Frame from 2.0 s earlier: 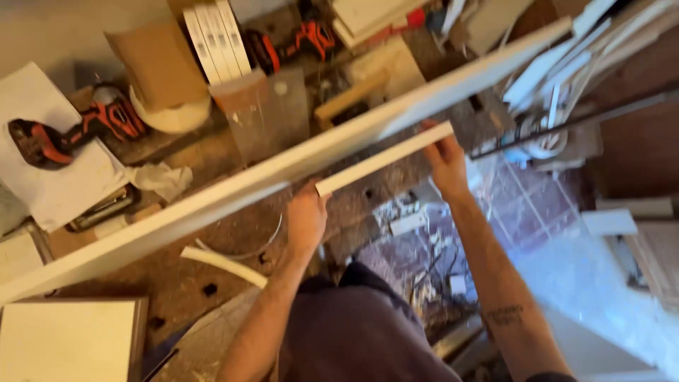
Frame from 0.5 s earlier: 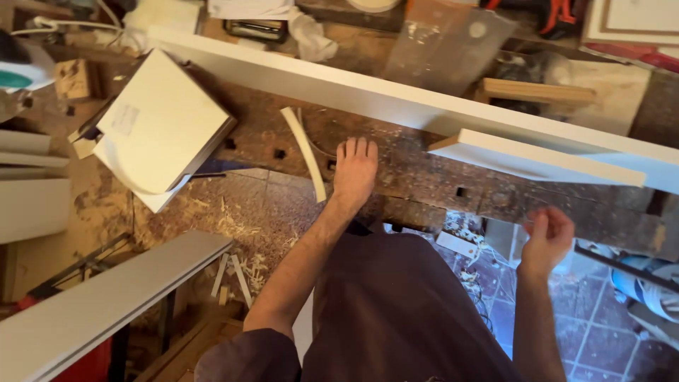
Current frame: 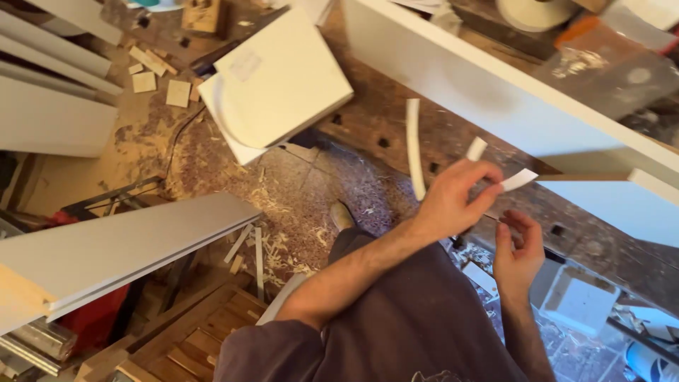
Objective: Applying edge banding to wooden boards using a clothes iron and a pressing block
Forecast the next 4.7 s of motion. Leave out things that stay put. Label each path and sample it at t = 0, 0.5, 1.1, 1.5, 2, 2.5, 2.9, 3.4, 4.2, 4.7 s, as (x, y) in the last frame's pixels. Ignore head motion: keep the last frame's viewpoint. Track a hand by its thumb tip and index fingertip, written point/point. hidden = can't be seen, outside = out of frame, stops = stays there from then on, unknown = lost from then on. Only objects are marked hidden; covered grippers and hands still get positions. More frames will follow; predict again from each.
small white board with label and raw edge: (284, 80) (284, 80) (288, 73) (271, 62) (215, 17) stops
white edge banding strip: (496, 185) (205, 145) (239, 109) (200, 71) outside outside outside outside outside outside
left hand: (501, 189)/(503, 180) (189, 122)/(193, 129) (237, 101)/(241, 109) (195, 72)/(199, 80) outside outside outside outside outside outside
right hand: (503, 223)/(513, 212) (345, 129)/(348, 120) (313, 74)/(333, 66) (293, 66)/(314, 65) (222, 3)/(243, 4) (226, 22)/(245, 11) outside outside (242, 5)/outside (256, 15)/(266, 8)

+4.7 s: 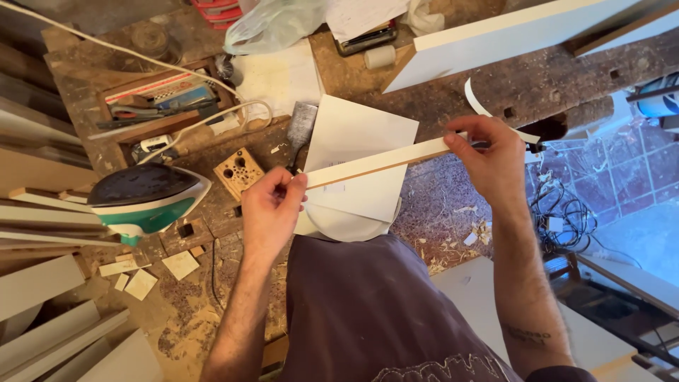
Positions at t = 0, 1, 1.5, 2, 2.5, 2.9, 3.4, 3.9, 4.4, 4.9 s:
small white board with label and raw edge: (382, 167) (376, 165) (371, 166) (373, 164) (370, 165) (372, 168) (380, 169) (389, 169) (411, 162) (412, 162)
white edge banding strip: (382, 160) (374, 163) (367, 166) (370, 164) (367, 165) (366, 169) (377, 169) (390, 170) (421, 160) (421, 159)
green and white clothes iron: (146, 202) (146, 202) (146, 202) (146, 202) (146, 202) (146, 202) (162, 200) (244, 215) (267, 196) (289, 184)
left hand: (299, 179)/(298, 197) (302, 178)/(299, 193) (296, 176)/(300, 193) (292, 176)/(297, 193) (226, 207)/(240, 220) (131, 262)/(81, 243) (160, 213)/(129, 206) (278, 225)/(271, 174) (310, 210)/(311, 169) (332, 200)/(336, 159)
right hand: (444, 135)/(452, 123) (426, 143)/(426, 133) (360, 173)/(358, 172) (358, 172)/(355, 173) (358, 172)/(356, 174) (360, 174)/(355, 175) (366, 175)/(362, 176) (373, 178)/(370, 177) (395, 177)/(387, 173) (435, 160)/(435, 156)

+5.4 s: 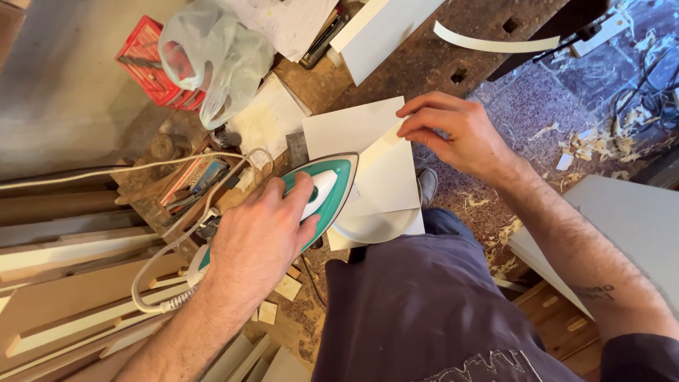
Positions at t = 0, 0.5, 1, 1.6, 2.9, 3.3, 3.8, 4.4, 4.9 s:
small white board with label and raw edge: (363, 161) (378, 153) (368, 152) (372, 150) (379, 152) stops
white edge banding strip: (368, 156) (401, 133) (404, 127) (418, 117) hidden hidden hidden hidden hidden
green and white clothes iron: (289, 210) (324, 183) (340, 171) (360, 154) (387, 131) (389, 131) (388, 130) (381, 134) (369, 144)
left hand: (313, 221)/(300, 181) (344, 199)/(331, 159) (357, 187)/(344, 147) (382, 167)/(370, 128) (415, 143)/(410, 98) (419, 142)/(411, 97) (419, 140)/(411, 98) (412, 146)/(404, 104) (400, 155)/(393, 113)
right hand: (407, 132)/(400, 132) (416, 127)/(420, 115) (409, 134)/(410, 112) (407, 131)/(407, 113) (418, 128)/(412, 127) (420, 129)/(415, 131) (416, 128)/(412, 129) (421, 127)/(410, 121) (411, 126)/(406, 114)

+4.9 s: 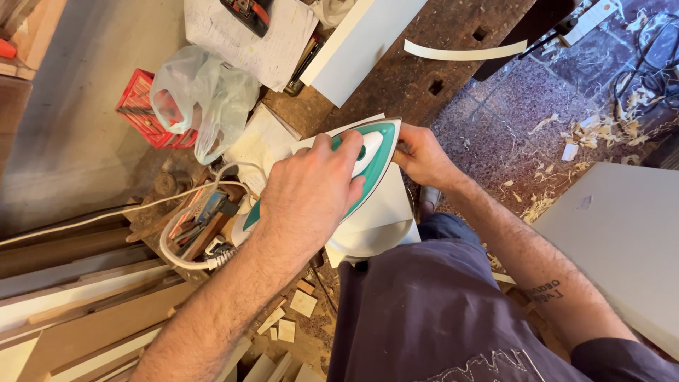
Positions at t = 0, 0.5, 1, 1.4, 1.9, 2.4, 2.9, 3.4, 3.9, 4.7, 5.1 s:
white edge banding strip: hidden hidden (375, 147) (367, 154) (362, 160) (362, 160) (364, 158) (370, 153) (374, 149) (382, 143) hidden
green and white clothes iron: (327, 177) (313, 192) (295, 209) (284, 221) (277, 229) (277, 231) (280, 228) (287, 222) (292, 218) (306, 207) (312, 202)
left hand: (361, 183)/(348, 146) (344, 196)/(329, 164) (328, 214)/(309, 182) (316, 224)/(298, 191) (310, 232)/(290, 201) (310, 233)/(290, 204) (312, 229)/(294, 200) (319, 224)/(301, 194) (326, 219)/(308, 189) (338, 210)/(324, 176) (344, 206)/(330, 172)

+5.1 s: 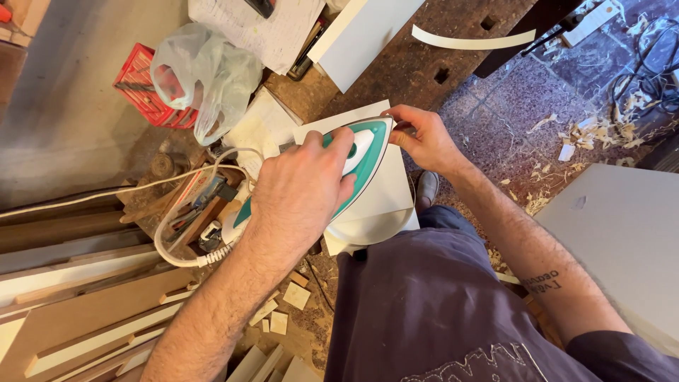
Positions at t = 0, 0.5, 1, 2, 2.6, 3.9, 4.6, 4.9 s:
green and white clothes iron: (319, 175) (325, 170) (329, 164) (334, 154) (334, 153) (254, 255) (200, 268) (189, 272)
left hand: (351, 181)/(339, 145) (359, 176)/(345, 140) (363, 169)/(349, 132) (370, 157)/(355, 119) (372, 158)/(357, 120) (267, 265)/(244, 240) (187, 290)/(163, 279) (165, 306)/(151, 298)
right hand: (387, 135)/(380, 120) (385, 132)/(381, 120) (384, 129)/(382, 121) (387, 128)/(383, 121) (387, 128)/(383, 122) (378, 138)/(374, 127) (367, 144)/(363, 131) (357, 144)/(358, 130)

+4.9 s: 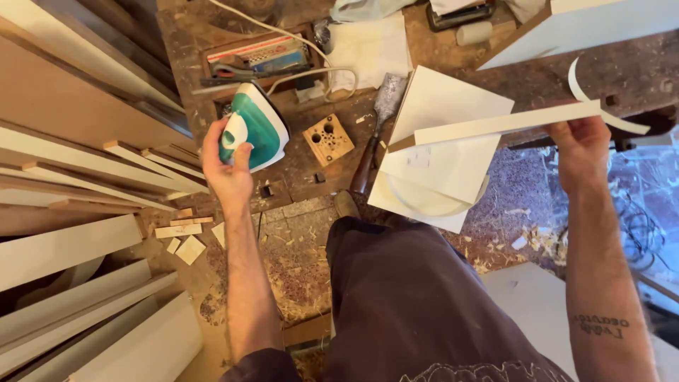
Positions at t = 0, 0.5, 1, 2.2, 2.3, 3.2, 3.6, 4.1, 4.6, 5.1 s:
small white board with label and raw edge: (501, 125) (503, 125) (506, 123) (538, 112) (547, 109) (513, 119) (542, 116) (548, 112) (509, 118) (529, 117)
white edge banding strip: (505, 123) (507, 123) (507, 122) (576, 111) (570, 112) (513, 118) (543, 115) (526, 116) (509, 117) (529, 116)
green and white clothes iron: (253, 129) (238, 153) (243, 147) stops
wooden block with drilled holes: (328, 140) (328, 140) (336, 133) (557, 115) (588, 112) (419, 138) (497, 123) (593, 112) (354, 166) (445, 136)
left hand: (245, 142)/(227, 124) (224, 176)/(203, 163) (349, 155)/(326, 102) (584, 141)/(616, 53) (611, 138)/(661, 48) (458, 180)/(460, 87) (535, 155)/(552, 70) (619, 134)/(660, 54) (387, 188)/(377, 134) (478, 169)/(491, 74)
right hand: (553, 114)/(558, 103) (551, 114)/(556, 107) (548, 120)/(554, 100) (568, 119)/(570, 107) (565, 121)/(572, 111) (557, 117)/(564, 104) (567, 116)/(573, 101) (563, 119)/(566, 109) (554, 113)/(559, 102) (577, 109)/(567, 103)

